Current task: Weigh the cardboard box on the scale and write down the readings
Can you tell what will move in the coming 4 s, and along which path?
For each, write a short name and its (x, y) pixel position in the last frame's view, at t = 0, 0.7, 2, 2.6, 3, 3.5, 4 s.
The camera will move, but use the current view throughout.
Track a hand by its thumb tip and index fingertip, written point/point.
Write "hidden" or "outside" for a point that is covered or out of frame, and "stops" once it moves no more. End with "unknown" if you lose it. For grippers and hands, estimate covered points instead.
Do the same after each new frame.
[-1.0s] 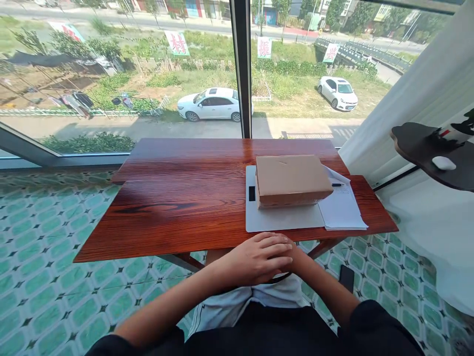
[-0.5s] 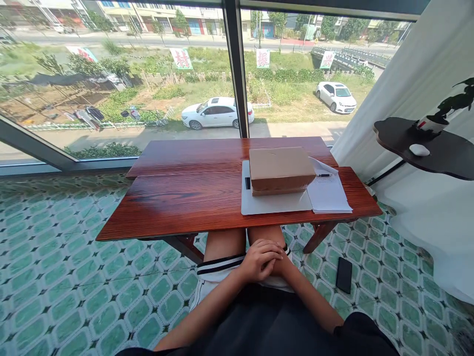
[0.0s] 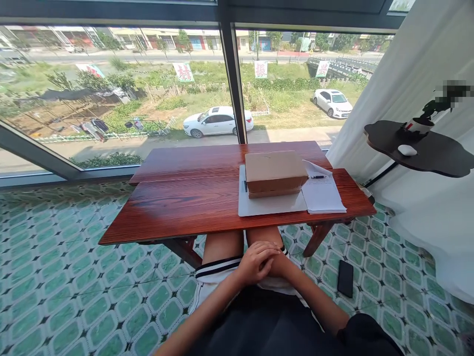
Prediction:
brown cardboard box: (275, 173) (275, 173) (275, 172) (254, 163) (236, 164) (218, 170) (204, 176)
left hand: (272, 261)/(282, 256) (242, 185)/(235, 169) (251, 175)/(247, 166) (225, 169)/(222, 159) (205, 172)/(203, 161) (185, 179)/(184, 167) (173, 187)/(172, 175)
right hand: (258, 262)/(252, 261) (312, 177)/(319, 165) (302, 175)/(302, 171) (285, 163)/(283, 159) (266, 164)/(266, 160) (249, 167)/(247, 161) (237, 175)/(236, 170)

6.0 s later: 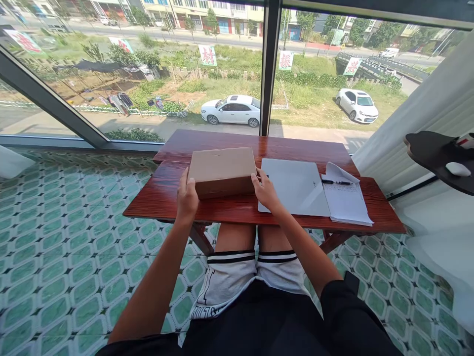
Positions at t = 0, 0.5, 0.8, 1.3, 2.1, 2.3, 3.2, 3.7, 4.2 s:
black pen: (336, 182) (336, 182) (336, 182) (336, 182) (336, 182) (336, 182) (332, 181) (345, 182) (351, 183)
left hand: (191, 179)/(188, 167) (206, 179)/(195, 155) (245, 180)/(245, 155) (295, 210)/(310, 203) (327, 242)/(332, 241) (334, 242)/(340, 241) stops
right hand: (253, 174)/(250, 167) (269, 177)/(268, 169) (286, 176)/(284, 171) (305, 186)/(297, 188) (334, 199)/(327, 200) (340, 198)/(334, 199) (338, 183)/(338, 182) (347, 178)/(349, 184) (344, 178)/(338, 176)

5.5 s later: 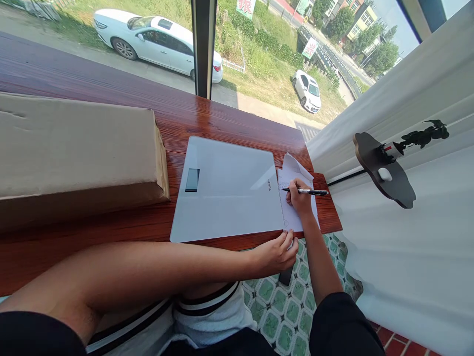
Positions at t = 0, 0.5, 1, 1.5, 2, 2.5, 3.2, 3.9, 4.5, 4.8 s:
black pen: (305, 191) (305, 191) (307, 191) (306, 191) (306, 190) (311, 192) (295, 173) (290, 177) stops
left hand: (291, 259)/(294, 250) (291, 258)/(294, 249) (290, 259)/(295, 248) (291, 259)/(295, 248) (290, 257)/(295, 248) (290, 258)/(294, 249) (289, 258)/(294, 249) (282, 258)/(289, 250) (204, 278)/(220, 279) (180, 268)/(196, 273)
right hand: (291, 181)/(290, 191) (292, 181)/(291, 192) (293, 181)/(291, 191) (293, 181)/(291, 192) (293, 182)/(292, 191) (307, 177)/(309, 174) (306, 178)/(308, 169) (296, 178)/(296, 180) (303, 177)/(301, 178) (303, 177)/(303, 178)

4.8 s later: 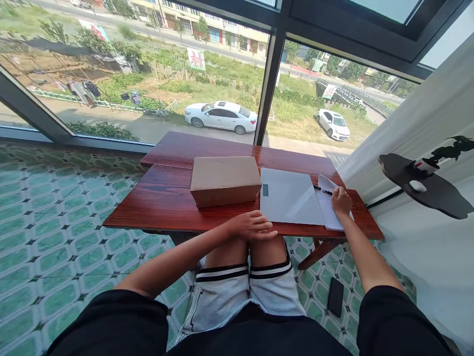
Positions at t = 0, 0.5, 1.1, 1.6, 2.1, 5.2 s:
left hand: (266, 232)/(275, 233) (268, 231)/(276, 229) (264, 222)/(273, 224) (266, 222)/(273, 222) (266, 223)/(272, 222) (194, 188)/(186, 174)
right hand: (337, 190)/(337, 191) (336, 190)/(337, 191) (342, 192)/(339, 194) (343, 194)/(339, 196) (344, 194)/(338, 196) (260, 182)/(257, 171)

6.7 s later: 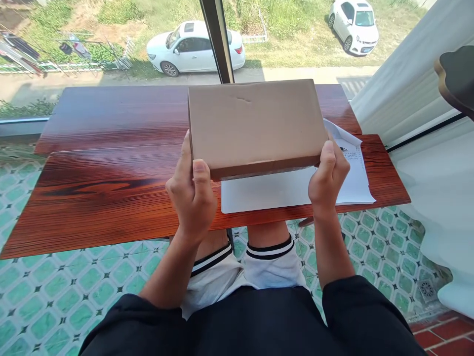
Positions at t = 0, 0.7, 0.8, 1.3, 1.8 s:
brown cardboard box: (256, 130) (279, 137) stops
left hand: (198, 163)/(188, 130) (226, 158)/(220, 134) (227, 158)/(222, 134) (229, 157)/(230, 138) (228, 157)/(230, 136)
right hand: (333, 144)/(310, 136) (351, 146)/(328, 162) (351, 146)/(331, 163) (350, 145)/(339, 167) (348, 145)/(338, 168)

